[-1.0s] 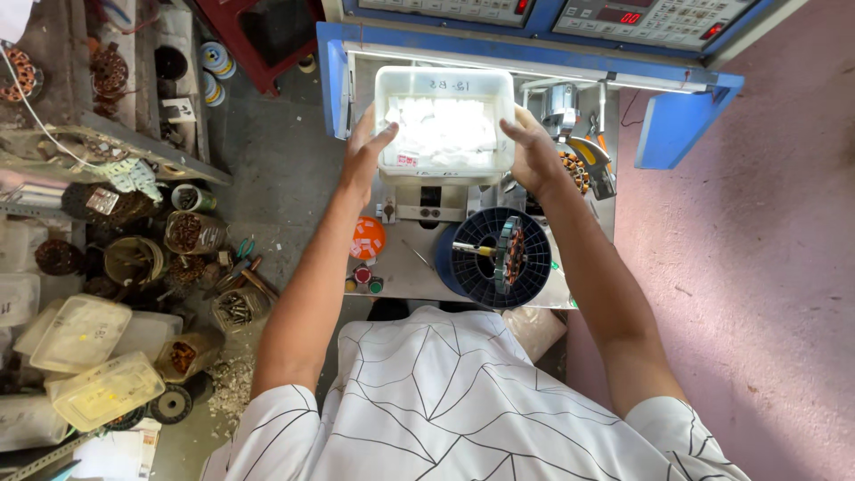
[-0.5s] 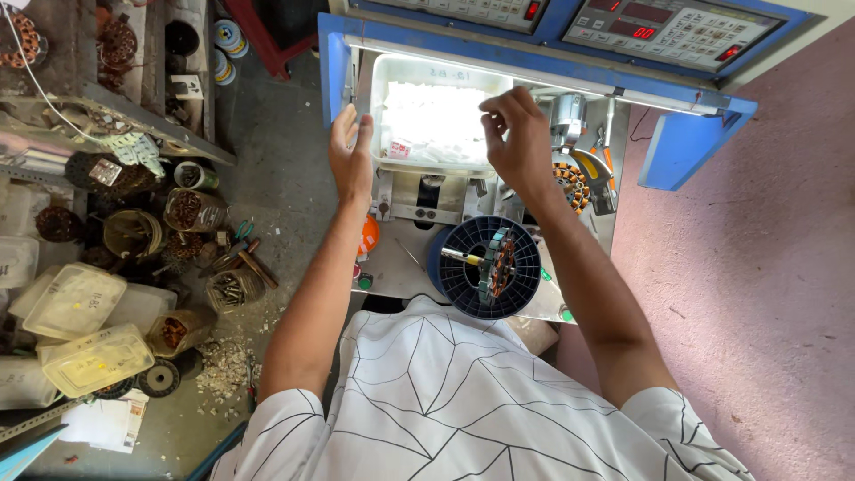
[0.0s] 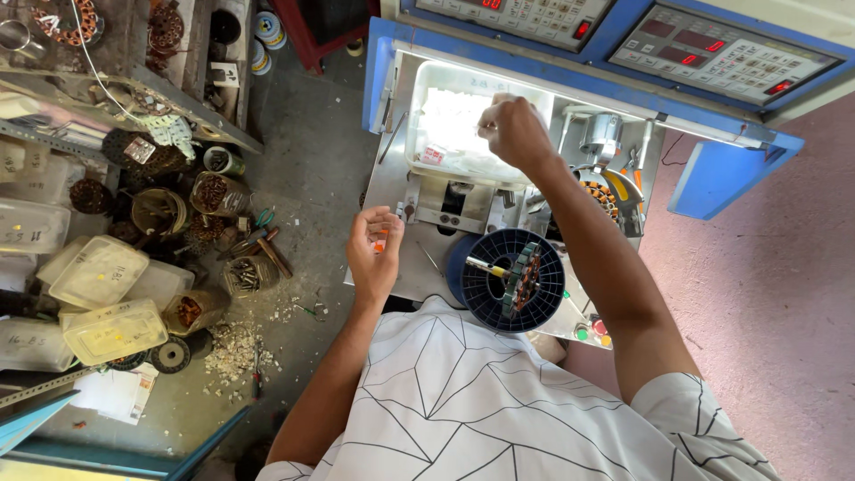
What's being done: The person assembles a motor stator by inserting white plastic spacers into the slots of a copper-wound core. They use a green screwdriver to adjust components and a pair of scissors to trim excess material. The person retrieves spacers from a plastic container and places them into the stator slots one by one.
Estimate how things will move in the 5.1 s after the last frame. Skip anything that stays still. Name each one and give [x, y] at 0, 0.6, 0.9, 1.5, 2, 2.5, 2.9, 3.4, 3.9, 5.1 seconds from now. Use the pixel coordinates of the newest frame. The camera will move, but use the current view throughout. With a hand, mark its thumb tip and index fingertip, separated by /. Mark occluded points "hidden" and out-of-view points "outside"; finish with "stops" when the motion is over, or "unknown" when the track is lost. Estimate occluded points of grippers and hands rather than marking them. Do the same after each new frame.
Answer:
small white plastic spacer: [484, 130] [498, 154] [507, 121] [539, 155] [552, 245] [536, 286] [544, 277] [538, 265] [539, 258] [544, 260]
left hand: [400, 219]/[389, 208] [499, 162]/[496, 146] [499, 123]/[500, 103] [540, 163]/[539, 156] [548, 246]/[552, 235] [530, 284]/[532, 279] [529, 277]/[537, 274] [528, 259]/[529, 249] stops
right hand: [481, 130]/[481, 128] [502, 161]/[515, 162] [516, 130]/[523, 130] [546, 165]/[550, 160] [549, 257]/[557, 248] [530, 293]/[541, 288] [540, 285]/[553, 273] [547, 263]/[551, 252] [543, 260]/[547, 250] [548, 267]/[556, 257]

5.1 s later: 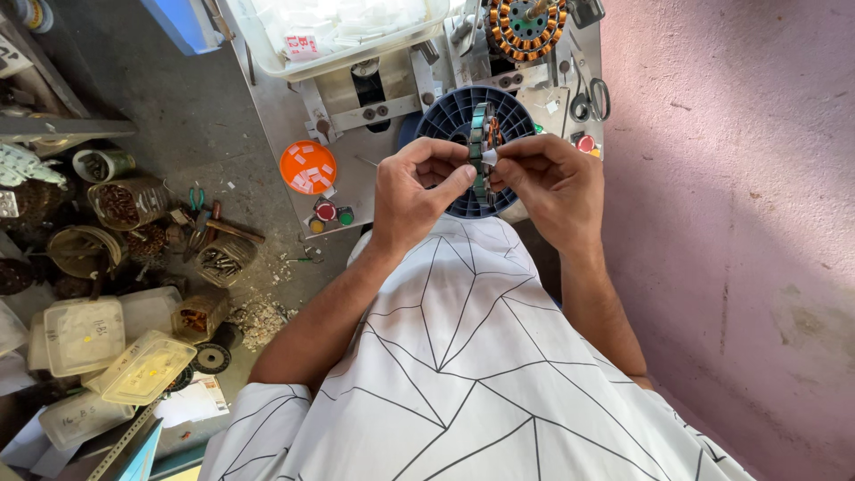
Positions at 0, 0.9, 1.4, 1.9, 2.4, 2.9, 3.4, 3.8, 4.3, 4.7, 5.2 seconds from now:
small white plastic spacer: [489, 158] [539, 179] [584, 139] [579, 93] [528, 80] [500, 86] [486, 91] [476, 134] [468, 143] [509, 174] [499, 183]
black-handled scissors: [586, 88] [586, 88] [586, 88] [577, 79] [608, 154] [524, 201] [519, 203] [569, 150] hidden hidden hidden
left hand: [469, 168]/[465, 153] [531, 185]/[538, 160] [577, 142]/[584, 127] [584, 98]/[575, 80] [537, 84]/[530, 63] [497, 94]/[492, 72] [484, 101]/[481, 82] [480, 146]/[474, 115] [461, 147]/[460, 140] [501, 173]/[498, 163] [486, 192]/[490, 185]
right hand: [497, 164]/[500, 147] [537, 191]/[548, 182] [614, 91]/[621, 79] [584, 112]/[596, 92] [615, 212]/[585, 178] [507, 259]/[513, 221] [506, 259]/[513, 223] [572, 193]/[585, 181] [506, 148]/[521, 132] [529, 174]/[533, 161] [499, 194]/[505, 187]

